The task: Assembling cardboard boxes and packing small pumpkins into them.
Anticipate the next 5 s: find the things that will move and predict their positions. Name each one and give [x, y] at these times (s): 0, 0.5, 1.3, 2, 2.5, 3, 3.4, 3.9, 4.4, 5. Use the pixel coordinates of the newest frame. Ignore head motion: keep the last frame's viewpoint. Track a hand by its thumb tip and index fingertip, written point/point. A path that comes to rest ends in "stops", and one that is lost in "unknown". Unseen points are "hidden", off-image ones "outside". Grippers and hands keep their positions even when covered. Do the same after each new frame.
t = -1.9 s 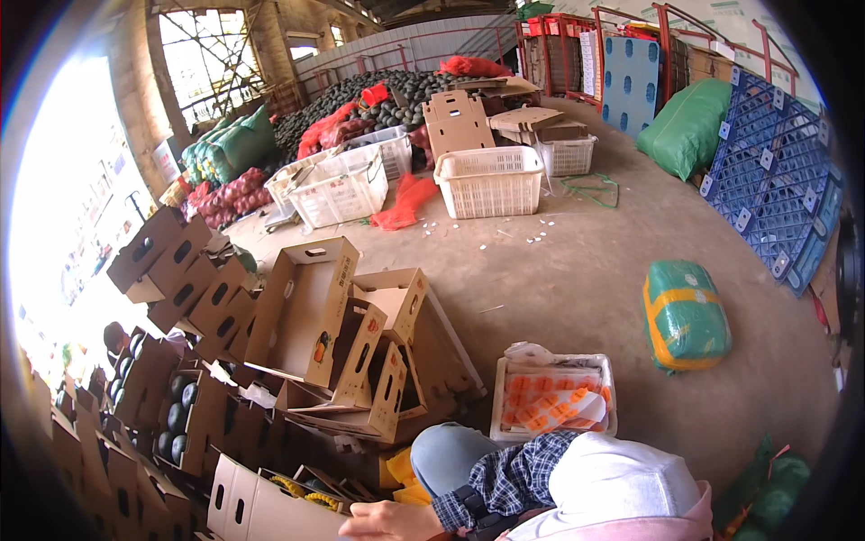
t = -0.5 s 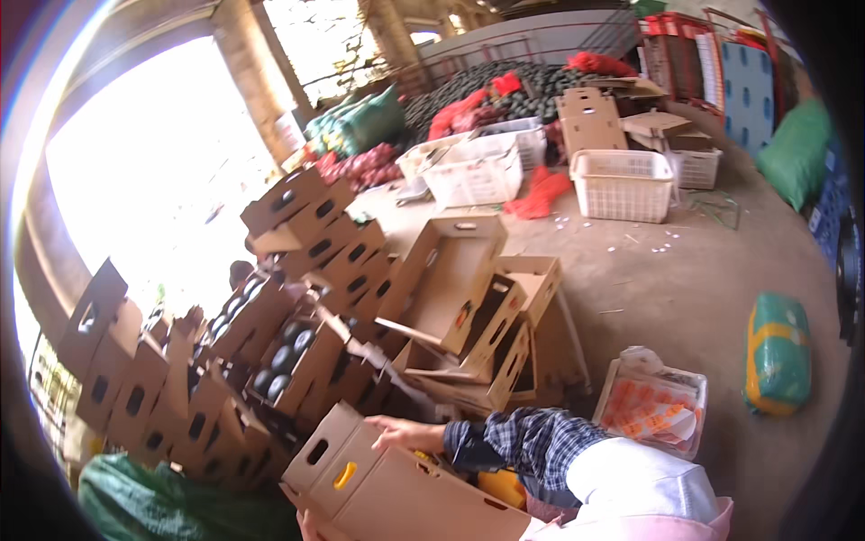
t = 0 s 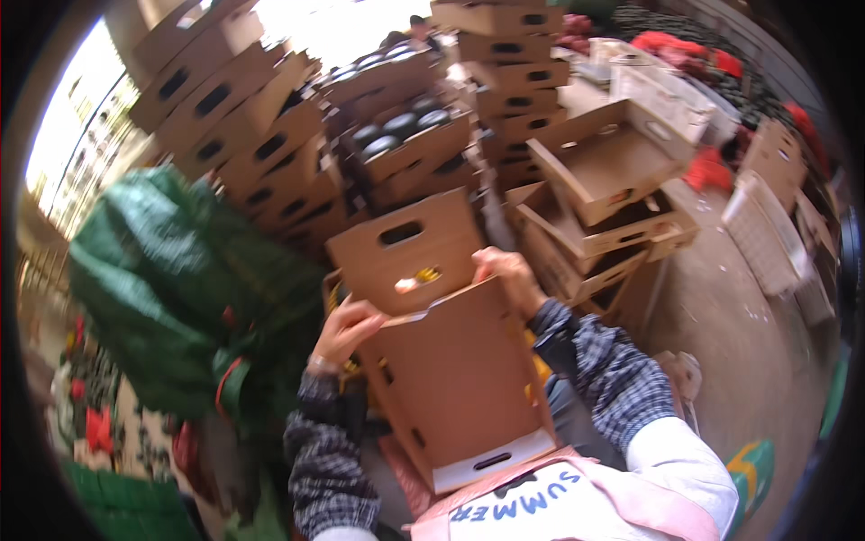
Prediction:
printed cardboard pumpkin box lid: [453, 372] [449, 387] [452, 388] [451, 394] [457, 395] [468, 396] [477, 396] [471, 395] [497, 473] [497, 473]
orange star-shaped sticker: hidden hidden [375, 338] [385, 343] [392, 348] [393, 345] [392, 344] [344, 285] [418, 328] [435, 357]
orange star-shaped sticker: hidden hidden hidden hidden hidden hidden hidden [324, 292] [383, 335] [389, 351]
left hand: [380, 320]/[383, 326] [387, 316]/[370, 294] [363, 364]/[358, 330] [381, 325]/[376, 322] [375, 333]/[369, 316] [381, 332]/[365, 310] [382, 330]/[364, 308] [314, 294]/[295, 274] [376, 341]/[336, 292] [389, 356]/[344, 310]
right hand: [481, 256]/[477, 280] [503, 273]/[485, 257] [513, 278]/[496, 288] [469, 315]/[447, 283] [533, 345]/[483, 298] [553, 352]/[498, 300] [573, 349]/[514, 301] [572, 380]/[511, 310] [459, 390]/[444, 295] [472, 366]/[486, 358]

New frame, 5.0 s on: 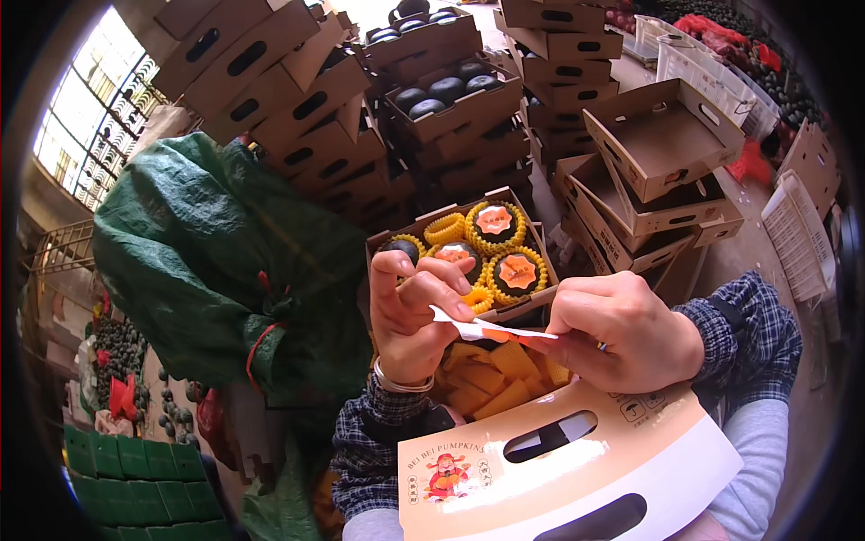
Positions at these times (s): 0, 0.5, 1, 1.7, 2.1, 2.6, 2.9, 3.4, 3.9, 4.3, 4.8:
orange star-shaped sticker: [511, 333] [538, 331] [543, 321] [550, 345] [557, 346] [566, 328] [576, 291] [568, 291] [560, 297] [531, 346] [558, 348]
orange star-shaped sticker: [457, 322] [488, 318] [493, 305] [509, 338] [515, 341] [524, 339] [509, 318] [504, 307] [482, 311] [481, 332] [497, 336]
left hand: [455, 326]/[410, 273] [454, 302]/[390, 245] [496, 336]/[503, 329] [514, 362]/[511, 349] [509, 364]/[516, 349] [513, 367]/[505, 353] [504, 350]/[509, 331] [485, 386]/[478, 266] [503, 327]/[446, 243] [501, 344]/[455, 258] [505, 349]/[491, 266]
right hand: [551, 346]/[568, 338] [555, 347]/[584, 336] [564, 336]/[594, 324] [582, 348]/[605, 346] [570, 347]/[607, 343] [572, 323]/[608, 326] [577, 302]/[599, 307] [577, 306]/[584, 310] [581, 335]/[559, 298] [573, 331]/[574, 223] [580, 350]/[572, 347]

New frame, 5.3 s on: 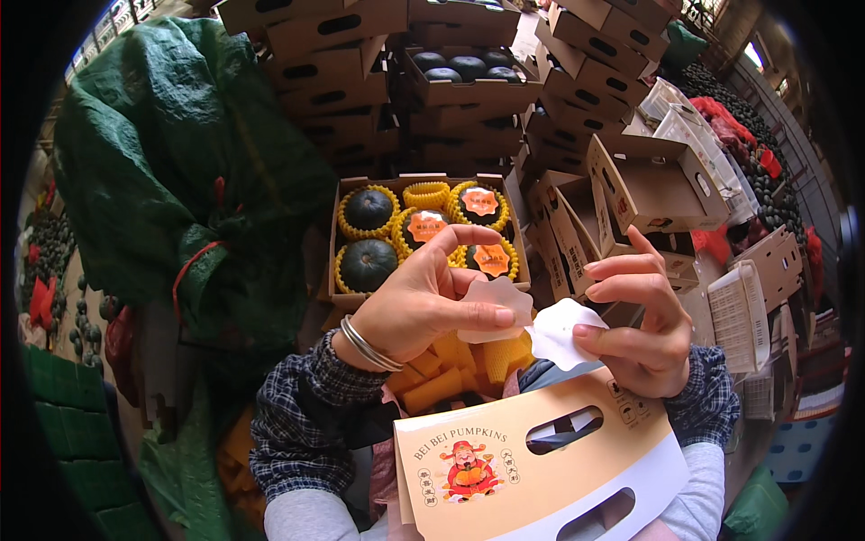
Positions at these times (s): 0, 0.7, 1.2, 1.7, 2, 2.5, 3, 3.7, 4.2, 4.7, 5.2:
printed cardboard pumpkin box lid: [541, 457] [541, 457] [541, 457] [541, 457] [541, 457] [541, 457] [541, 457] [541, 457] [541, 457] [457, 286] [493, 324]
orange star-shaped sticker: [566, 334] [573, 283] [377, 236] [366, 256] [365, 259] stops
orange star-shaped sticker: [493, 310] [325, 280] [320, 333] [349, 325] [355, 325] [396, 319] [372, 245] [381, 208] [368, 209] [365, 206] [362, 203]
left hand: [508, 315]/[495, 242] [311, 253]/[435, 241] [347, 354]/[407, 386] [354, 331]/[363, 260] [358, 332]/[358, 254] [399, 316]/[407, 261] [382, 240]/[366, 186] [331, 212]/[322, 157] [386, 256]/[367, 193] [390, 246]/[380, 198] [298, 228]/[346, 195]
right hand: [583, 346]/[579, 342] [592, 293]/[596, 263] [384, 246]/[385, 228] [371, 261]/[373, 256] [369, 254]/[372, 256] [423, 207]/[440, 169] [426, 244]/[416, 204] [401, 202]/[415, 177] [383, 201]/[400, 181] [652, 247]/[527, 227] [564, 319]/[559, 263]

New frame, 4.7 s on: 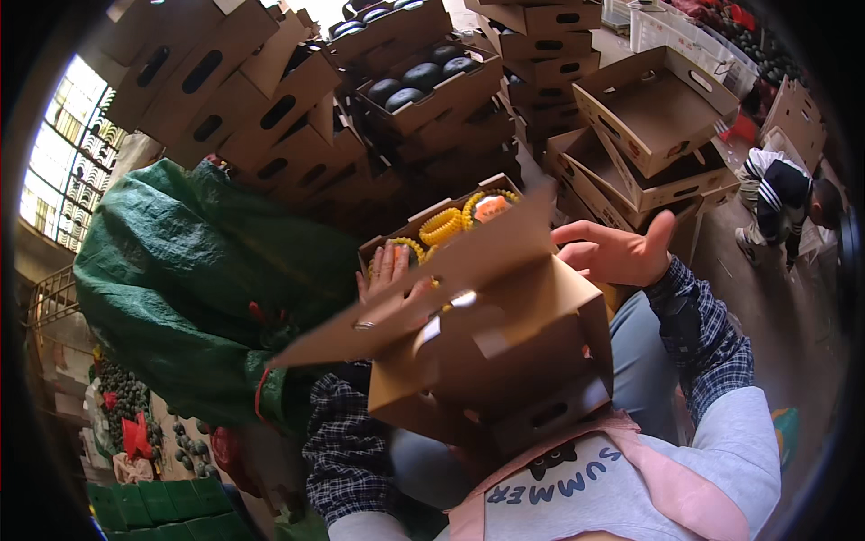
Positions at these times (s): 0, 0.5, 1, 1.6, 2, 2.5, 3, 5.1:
printed cardboard pumpkin box lid: [487, 338] [528, 333] [560, 356] [552, 392] [547, 369] [667, 300] [530, 208] [450, 231]
left hand: [431, 289]/[402, 248] [332, 335]/[363, 275] [459, 292]/[432, 272] [481, 389]/[486, 305] [450, 294]/[459, 268] [440, 243]/[469, 239] [366, 223]/[380, 204] [329, 206]/[354, 209]
right hand: [675, 206]/[542, 235] [614, 304]/[593, 241] [596, 229]/[589, 242] [581, 344]/[545, 284] [549, 256]/[543, 249] [737, 150]/[722, 139] [659, 127]/[619, 129] [540, 191]/[525, 205]

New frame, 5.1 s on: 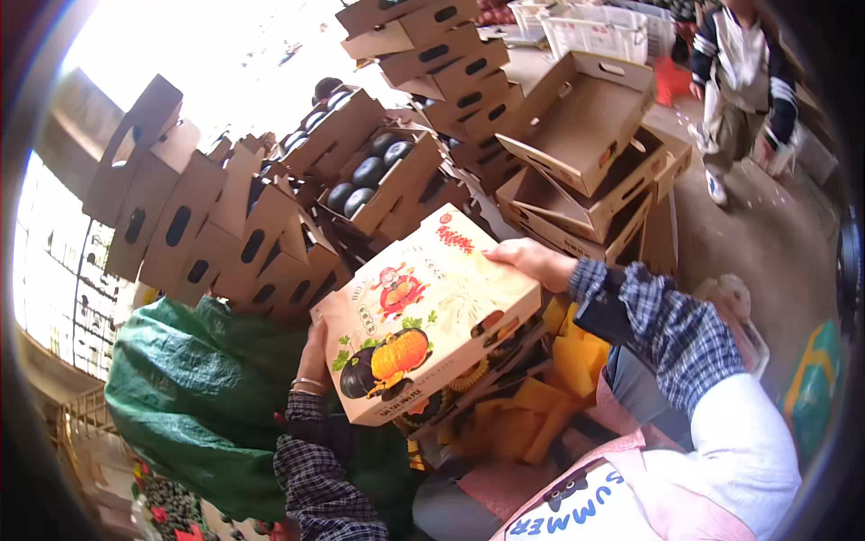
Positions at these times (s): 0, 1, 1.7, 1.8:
printed cardboard pumpkin box lid: [422, 311] [441, 333] stops
left hand: [318, 317]/[341, 313] [341, 324]/[363, 322] [355, 376]/[379, 394] [364, 391]/[390, 412]
right hand: [485, 251]/[479, 267] [531, 297]/[538, 315] [475, 293]/[476, 258] [471, 297]/[463, 252]

